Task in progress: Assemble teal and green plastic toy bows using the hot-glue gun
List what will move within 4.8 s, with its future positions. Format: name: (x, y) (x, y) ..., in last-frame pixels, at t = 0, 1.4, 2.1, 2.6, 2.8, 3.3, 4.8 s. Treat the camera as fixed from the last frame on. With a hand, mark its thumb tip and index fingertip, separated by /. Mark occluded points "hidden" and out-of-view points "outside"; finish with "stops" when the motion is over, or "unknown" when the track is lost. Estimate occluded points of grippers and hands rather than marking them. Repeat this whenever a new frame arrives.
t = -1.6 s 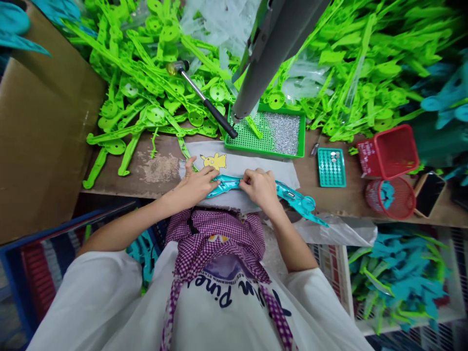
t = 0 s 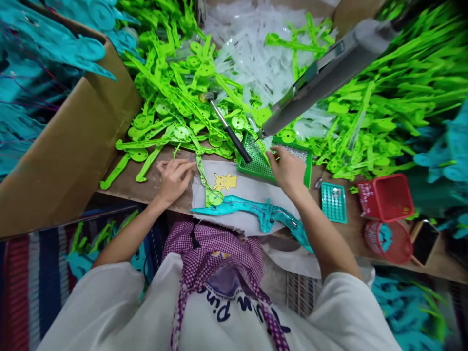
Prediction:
green bow limb half: (205, 181) (205, 181) (207, 184) (203, 189) (203, 193) stops
clear plastic limb insert: hidden (175, 178) (199, 179) (196, 183) (195, 185) (194, 185) (194, 190)
left hand: (190, 166)/(196, 162) (183, 188)/(179, 184) (204, 186)/(194, 175) (201, 198)/(190, 176) (201, 198)/(189, 177) (200, 198)/(190, 178) (191, 169)/(194, 163)
right hand: (264, 150)/(267, 147) (241, 197)/(237, 195) (221, 202)/(217, 193) (222, 207)/(219, 201) (217, 190)/(210, 183) (203, 163)/(194, 153) (220, 200)/(212, 188)

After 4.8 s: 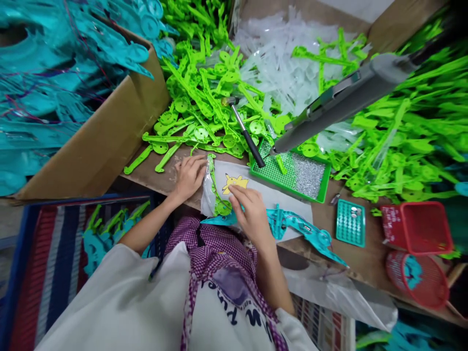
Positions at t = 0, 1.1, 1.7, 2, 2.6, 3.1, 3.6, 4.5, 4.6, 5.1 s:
teal plastic bow body: (276, 220) (276, 220) (276, 220) (276, 220) (276, 220) (276, 220) (276, 220) (276, 220) (273, 218) (287, 211)
green bow limb cover: hidden hidden hidden hidden (219, 134) (236, 190) (214, 189) (215, 187) (214, 187) (221, 190)
left hand: (205, 167)/(208, 162) (200, 126)/(206, 121) (193, 128)/(197, 129) (197, 129)/(202, 128) (219, 169)/(227, 166) (201, 181)/(206, 172) (194, 160)/(201, 156) (212, 171)/(214, 162) (212, 171)/(214, 162) (217, 180)/(218, 171)
right hand: (229, 198)/(222, 186) (227, 192)/(223, 192) (237, 171)/(234, 168) (250, 156)/(248, 145) (235, 181)/(228, 158) (241, 222)/(241, 201) (221, 220)/(216, 203) (222, 217)/(213, 204) (221, 218)/(209, 207) (233, 223)/(220, 212)

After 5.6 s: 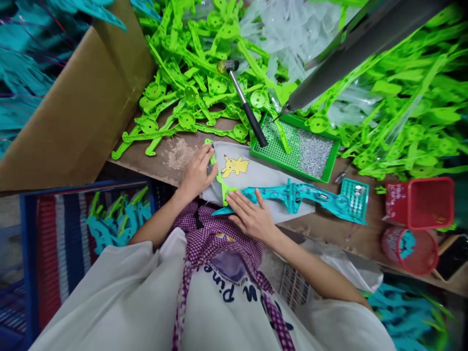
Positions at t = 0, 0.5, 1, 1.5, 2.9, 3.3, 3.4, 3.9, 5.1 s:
teal plastic bow body: (290, 195) (284, 188) stops
clear plastic limb insert: (214, 181) (212, 178) (212, 178) (212, 178) hidden hidden hidden (208, 158) (205, 165)
green bow limb cover: (219, 176) (218, 173) (220, 174) (219, 173) (220, 177) (219, 176) (218, 175) (215, 161) (215, 162)
gray electric screwdriver: (358, 47) (358, 47) (340, 52) (331, 61) (206, 76) (203, 82) (233, 51) (356, 60) (458, 58)
left hand: (216, 164)/(216, 150) (215, 163)/(215, 149) (215, 162)/(215, 149) (215, 162)/(214, 150) (214, 163)/(214, 151) (215, 163)/(214, 151) (214, 159)/(214, 147) (230, 201)/(232, 183) (228, 201)/(232, 184)
right hand: (230, 214)/(224, 198) (344, 98)/(403, 37) (304, 62)/(284, 76) (301, 72)/(281, 79) (185, 93)/(192, 104) (183, 97)/(192, 108) (214, 76)/(208, 94) (314, 76)/(305, 71) (404, 80)/(356, 71)

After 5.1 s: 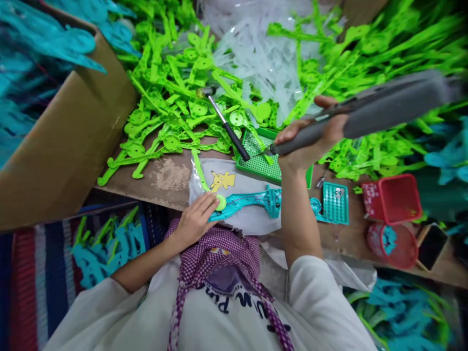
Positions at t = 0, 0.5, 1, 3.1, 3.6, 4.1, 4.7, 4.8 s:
teal plastic bow body: (271, 201) (271, 201) (271, 201) hidden (271, 206) (257, 205) (244, 206) (241, 206)
clear plastic limb insert: (195, 180) (195, 180) (195, 180) hidden hidden (184, 167) (166, 170) (163, 168)
green bow limb cover: (203, 180) (202, 181) (204, 185) hidden (199, 170) (189, 175) (178, 176) (173, 175)
gray electric screwdriver: (362, 112) (227, 147) (204, 153) (224, 187) (252, 197) (344, 149) (278, 71) (278, 71)
right hand: (341, 115)/(308, 104) (184, 168)/(190, 164) (173, 173)/(189, 174) (186, 211)/(199, 202) (228, 210)/(215, 196) (298, 170)/(319, 145) (237, 216)/(237, 204) (234, 215)/(234, 204)

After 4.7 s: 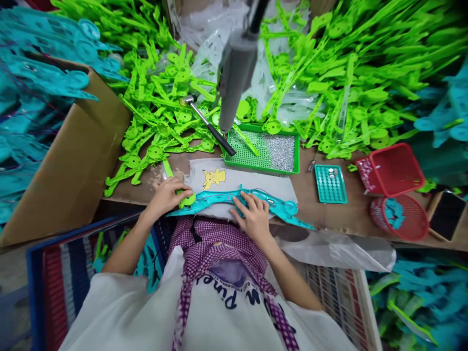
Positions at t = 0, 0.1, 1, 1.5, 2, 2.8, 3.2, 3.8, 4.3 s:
teal plastic bow body: (238, 199) (236, 199) (257, 189) (251, 185) (246, 182) stops
green bow limb half: hidden hidden hidden hidden hidden hidden hidden (389, 164) (340, 167)
clear plastic limb insert: hidden hidden hidden hidden hidden (366, 97) (366, 97) (334, 181) (334, 181)
left hand: (193, 191)/(191, 192) (189, 189)/(188, 190) (274, 194)/(280, 189) (306, 209)/(327, 198) (278, 178)/(276, 180) (275, 179)/(276, 180) (276, 183)/(277, 184) (275, 180)/(275, 180) (275, 179)/(274, 180)
right hand: (233, 209)/(232, 198) (230, 209)/(229, 198) (308, 218)/(307, 223) (310, 212)/(309, 213) (332, 156)/(327, 158) (350, 109)/(347, 112) (432, 102)/(428, 88) (460, 153)/(454, 141) (322, 171)/(318, 170)

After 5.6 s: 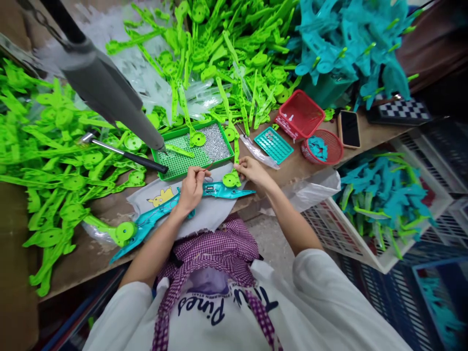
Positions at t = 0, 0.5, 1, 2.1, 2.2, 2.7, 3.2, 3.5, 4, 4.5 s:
left hand: (202, 172)/(203, 172) (208, 177)/(209, 178) (208, 178)/(210, 180) (217, 185)/(219, 185) (220, 190)/(223, 188) (222, 186)/(221, 187) (227, 198)/(228, 195) (215, 198)/(214, 196) (248, 178)/(252, 178) (240, 183)/(243, 181)
right hand: (229, 165)/(238, 165) (235, 169)/(242, 168) (233, 171)/(241, 171) (236, 182)/(230, 172) (234, 189)/(230, 173) (220, 198)/(215, 203) (236, 182)/(238, 182) (260, 173)/(261, 173) (251, 175)/(251, 181) (247, 178)/(244, 184)

